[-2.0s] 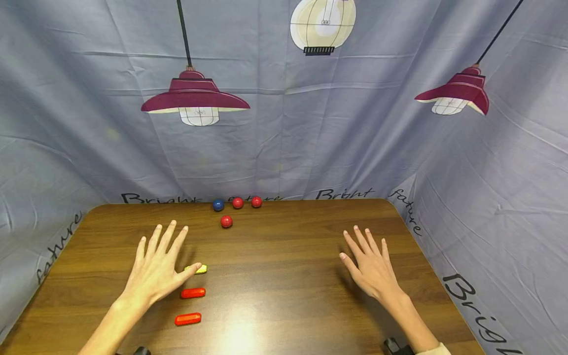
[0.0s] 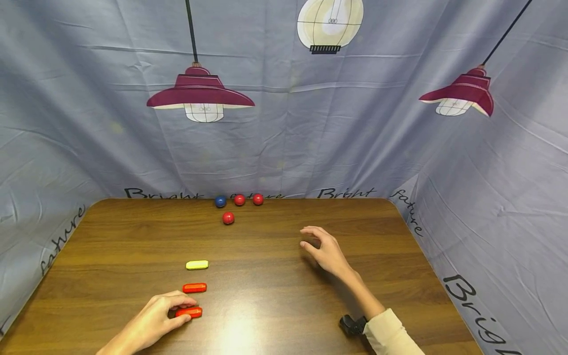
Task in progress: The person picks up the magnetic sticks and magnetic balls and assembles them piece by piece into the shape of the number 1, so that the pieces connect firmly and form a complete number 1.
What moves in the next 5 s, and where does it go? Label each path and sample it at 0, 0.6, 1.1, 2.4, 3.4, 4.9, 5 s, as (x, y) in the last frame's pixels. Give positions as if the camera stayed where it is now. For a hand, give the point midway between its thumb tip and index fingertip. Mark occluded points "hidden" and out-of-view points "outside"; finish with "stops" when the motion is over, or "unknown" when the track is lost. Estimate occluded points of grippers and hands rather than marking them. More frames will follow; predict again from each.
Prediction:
red magnetic stick: (189, 313) (189, 312) (189, 312) (207, 298) (232, 277) (242, 266) (242, 266)
left hand: (198, 313) (198, 314) (198, 315) (214, 301) (238, 277) (248, 267) (248, 267)
right hand: (306, 239) (295, 233) (286, 229) (276, 220) (270, 211) (262, 198) (262, 198)

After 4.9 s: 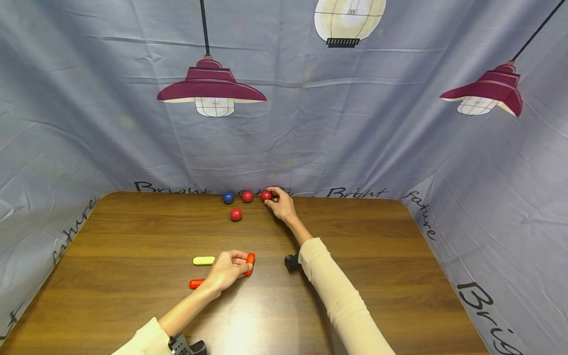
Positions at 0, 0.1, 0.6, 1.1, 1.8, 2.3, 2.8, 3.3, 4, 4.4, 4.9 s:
red magnetic stick: (249, 264) (250, 264) (249, 264) (251, 264) (257, 260) (261, 256) (266, 254) (270, 248) (273, 238) stops
red magnetic ball: (266, 197) (266, 197) (266, 198) (267, 199) (271, 205) (274, 210) (276, 217) (276, 222) stops
left hand: (255, 266) (255, 265) (256, 265) (256, 264) (262, 260) (267, 256) (272, 254) (276, 248) (279, 239) stops
right hand: (271, 196) (271, 195) (271, 196) (272, 198) (276, 203) (279, 208) (281, 214) (280, 219) stops

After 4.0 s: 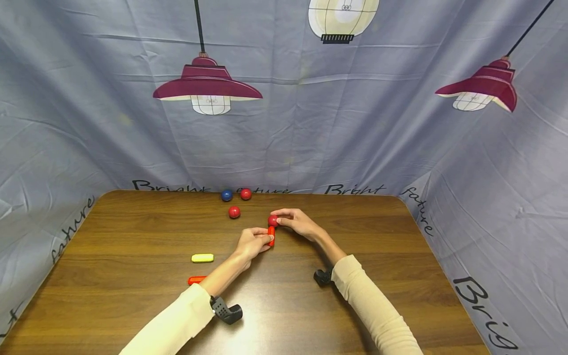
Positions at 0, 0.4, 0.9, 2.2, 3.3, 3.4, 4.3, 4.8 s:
red magnetic stick: (271, 236) (272, 235) (272, 234) (275, 229) stops
red magnetic ball: (234, 212) (234, 212) (234, 212) (234, 212) (234, 212) (234, 211) (250, 219) (264, 232)
left hand: (277, 236) (278, 234) (278, 234) (277, 233) (239, 211) (239, 211) (255, 220) (269, 233)

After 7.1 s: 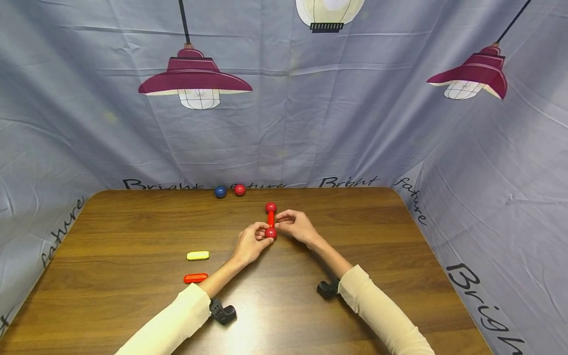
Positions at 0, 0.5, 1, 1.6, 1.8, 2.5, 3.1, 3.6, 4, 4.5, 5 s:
yellow magnetic stick: (198, 255) (198, 255) (198, 255) (198, 255) (198, 256) (198, 256) (203, 252) (225, 244) (245, 243) (260, 249) (268, 252)
left hand: (276, 235) (277, 234) (275, 233) (242, 230) (227, 239) (206, 254) (210, 252) (231, 247) (250, 245) (265, 250) (274, 254)

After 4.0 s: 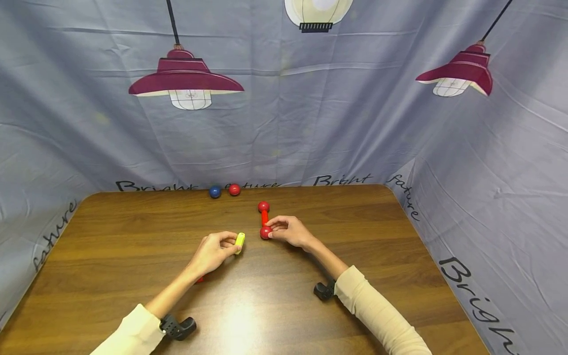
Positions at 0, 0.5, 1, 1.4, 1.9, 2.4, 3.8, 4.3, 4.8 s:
yellow magnetic stick: (240, 243) (254, 247) (263, 250) (265, 249) stops
left hand: (244, 244) (260, 248) (269, 252) (271, 250) stops

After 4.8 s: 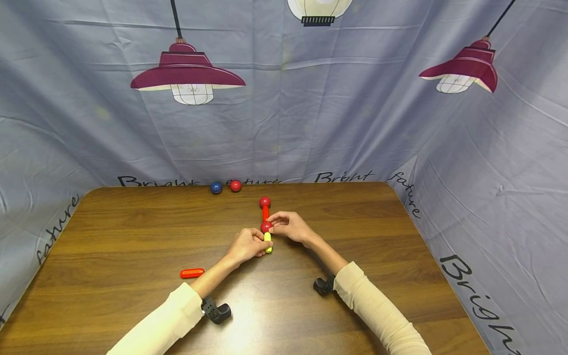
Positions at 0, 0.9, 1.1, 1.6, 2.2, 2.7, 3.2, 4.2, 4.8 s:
red magnetic ball: (235, 185) (235, 185) (235, 185) (235, 185) (238, 184) (239, 186) (240, 191) (249, 219) (255, 238)
left hand: (274, 244) (261, 222) (254, 208) (245, 188) (246, 182) (245, 184) (245, 189) (254, 219) (259, 240)

